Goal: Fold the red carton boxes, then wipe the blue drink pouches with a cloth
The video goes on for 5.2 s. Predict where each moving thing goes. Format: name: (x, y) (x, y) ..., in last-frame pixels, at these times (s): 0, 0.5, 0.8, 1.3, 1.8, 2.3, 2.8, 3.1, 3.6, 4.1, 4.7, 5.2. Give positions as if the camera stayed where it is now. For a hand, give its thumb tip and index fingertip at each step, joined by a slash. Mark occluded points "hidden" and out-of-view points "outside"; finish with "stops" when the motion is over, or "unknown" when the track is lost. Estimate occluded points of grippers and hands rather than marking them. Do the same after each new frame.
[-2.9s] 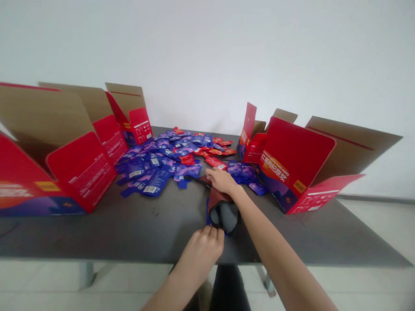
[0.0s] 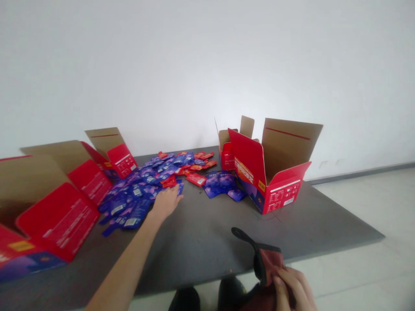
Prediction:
maroon and gray cloth: (279, 292) (275, 291) (259, 282) (220, 236) (202, 274) (199, 236) (208, 261) (197, 229) (205, 271) (204, 238) (205, 253) (196, 224)
blue drink pouch: (174, 189) (183, 204) (193, 222) (192, 223) (190, 257) (187, 239) (189, 246) (187, 237) (195, 251) (190, 237) (192, 244) (192, 235)
left hand: (180, 196)/(178, 187) (196, 213)/(192, 213) (197, 245)/(196, 225) (196, 236)/(196, 232) (178, 278)/(192, 261) (177, 271)/(191, 259) (179, 270)/(191, 257) (180, 265)/(192, 257) (180, 266)/(192, 256) (183, 263)/(192, 256) (184, 266)/(193, 257) (183, 262)/(193, 255)

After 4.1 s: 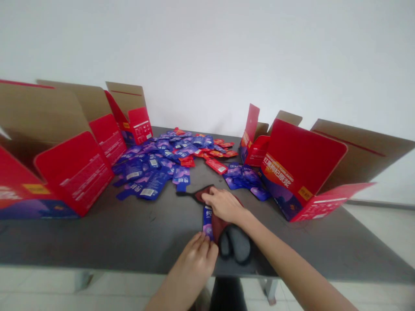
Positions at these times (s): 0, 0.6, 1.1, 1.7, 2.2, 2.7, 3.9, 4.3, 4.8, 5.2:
maroon and gray cloth: (226, 229) (231, 246) (224, 214) (223, 216) (234, 246) (250, 198) (221, 223) (226, 260) (228, 222) (230, 242)
blue drink pouch: (208, 223) (209, 231) (209, 221) (209, 220) (211, 227) (209, 209) (202, 215) (208, 206) (208, 219) (206, 223)
left hand: (206, 251)/(214, 245) (206, 253)/(213, 246) (204, 249)/(214, 243) (208, 249)/(216, 245) (209, 249)/(217, 244) (204, 223)/(202, 221) (195, 238)/(205, 231) (190, 246)/(203, 240) (202, 244)/(211, 236) (205, 244)/(212, 237)
right hand: (208, 201)/(206, 201) (204, 227)/(202, 227) (209, 183)/(208, 185) (209, 194)/(206, 193) (210, 213)/(206, 214) (253, 164)/(250, 169) (205, 195)/(202, 194) (200, 227)/(195, 227) (210, 191)/(208, 193) (207, 211)/(203, 210)

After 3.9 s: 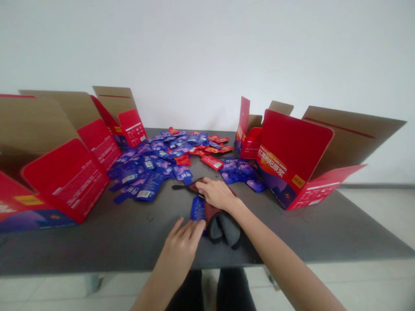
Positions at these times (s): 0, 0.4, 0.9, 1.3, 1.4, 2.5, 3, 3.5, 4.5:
maroon and gray cloth: (219, 218) (224, 253) (224, 216) (228, 236) (223, 217) (234, 251) (222, 206) (272, 225) hidden
blue drink pouch: (198, 212) (205, 202) (206, 215) (204, 219) (204, 213) (211, 199) (208, 211) (203, 221) (251, 164)
left hand: (192, 234)/(203, 226) (188, 243)/(201, 235) (200, 239)/(209, 231) (204, 239)/(210, 232) (205, 239)/(212, 232) (206, 238)/(213, 237) (208, 238)/(217, 236) (190, 234)/(188, 220) (249, 163)/(248, 165)
right hand: (201, 192)/(199, 191) (196, 223)/(192, 223) (205, 188)/(204, 189) (204, 207)/(200, 207) (204, 193)/(201, 193) (208, 217)/(205, 219) (209, 181)/(207, 182) (284, 178)/(283, 185) unknown

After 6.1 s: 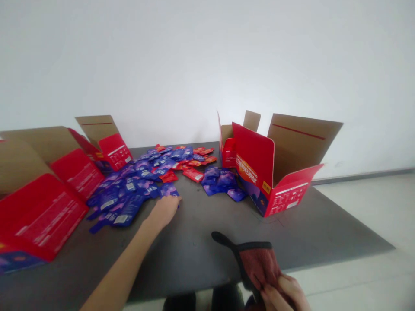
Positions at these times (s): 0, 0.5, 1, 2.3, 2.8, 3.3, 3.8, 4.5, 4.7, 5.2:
maroon and gray cloth: hidden hidden (267, 291) (203, 256) (199, 276) (197, 231) (202, 268) (199, 260) (203, 236) (202, 271)
blue drink pouch: (169, 192) (180, 217) (182, 224) (192, 229) (190, 246) (186, 233) (187, 242) (188, 243) (187, 237) (189, 239)
left hand: (180, 203)/(183, 201) (185, 222)/(180, 208) (168, 239)/(187, 228) (189, 249)/(191, 234) (179, 264)/(188, 253) (177, 263)/(188, 251) (179, 265)/(189, 250) (181, 264)/(188, 255) (181, 263)/(190, 249) (179, 264)/(188, 255)

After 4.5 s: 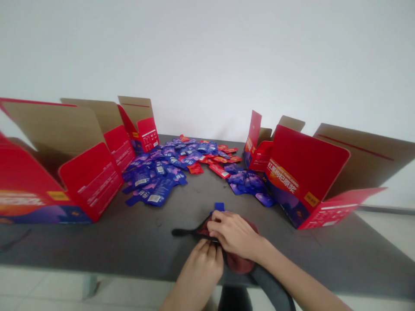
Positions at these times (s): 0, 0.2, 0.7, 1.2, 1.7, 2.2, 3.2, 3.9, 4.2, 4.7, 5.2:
maroon and gray cloth: (240, 257) (235, 235) (244, 270) (236, 226) (230, 220) (236, 241) (244, 215) (228, 264) (219, 224) (222, 245) (225, 255)
blue drink pouch: (217, 238) (216, 232) (218, 234) (218, 226) (215, 225) (216, 230) (216, 223) (204, 208) (200, 219) (199, 227) (202, 221)
left hand: (214, 256)/(218, 249) (214, 256)/(221, 244) (212, 256)/(219, 249) (214, 254)/(223, 245) (214, 253)/(225, 243) (215, 254)/(224, 244) (209, 232)/(214, 229) (194, 244)/(204, 238) (192, 247)/(205, 236) (199, 246)/(207, 237) (201, 244)/(206, 239)
right hand: (215, 229)/(215, 233) (209, 212)/(209, 212) (218, 230)/(218, 235) (218, 194)/(217, 196) (214, 194)/(214, 195) (212, 211)/(211, 212) (240, 175)/(237, 177) (205, 227)/(204, 229) (203, 199)/(202, 199) (198, 215)/(196, 215) (198, 222)/(197, 222)

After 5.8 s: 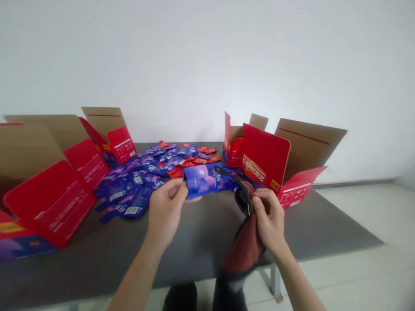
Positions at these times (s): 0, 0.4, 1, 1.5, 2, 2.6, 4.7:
maroon and gray cloth: (246, 238) (287, 263) (289, 264) (282, 257) (282, 256) (231, 244) hidden
blue drink pouch: (204, 180) (226, 165) (226, 174) (227, 167) (222, 171) stops
red drink pouch: (198, 171) (198, 171) (198, 171) (198, 171) (198, 171) (201, 172) (205, 161)
left hand: (190, 183)/(195, 184) (220, 164)/(225, 166) (234, 182)/(234, 182) (232, 172)/(230, 173) (228, 177)/(225, 172) (205, 176)/(203, 168) (163, 165)/(160, 162)
right hand: (254, 196)/(251, 199) (298, 253)/(292, 254) (298, 256)/(292, 258) (297, 257)/(290, 258) (294, 260)/(287, 259) (230, 247)/(234, 250) unknown

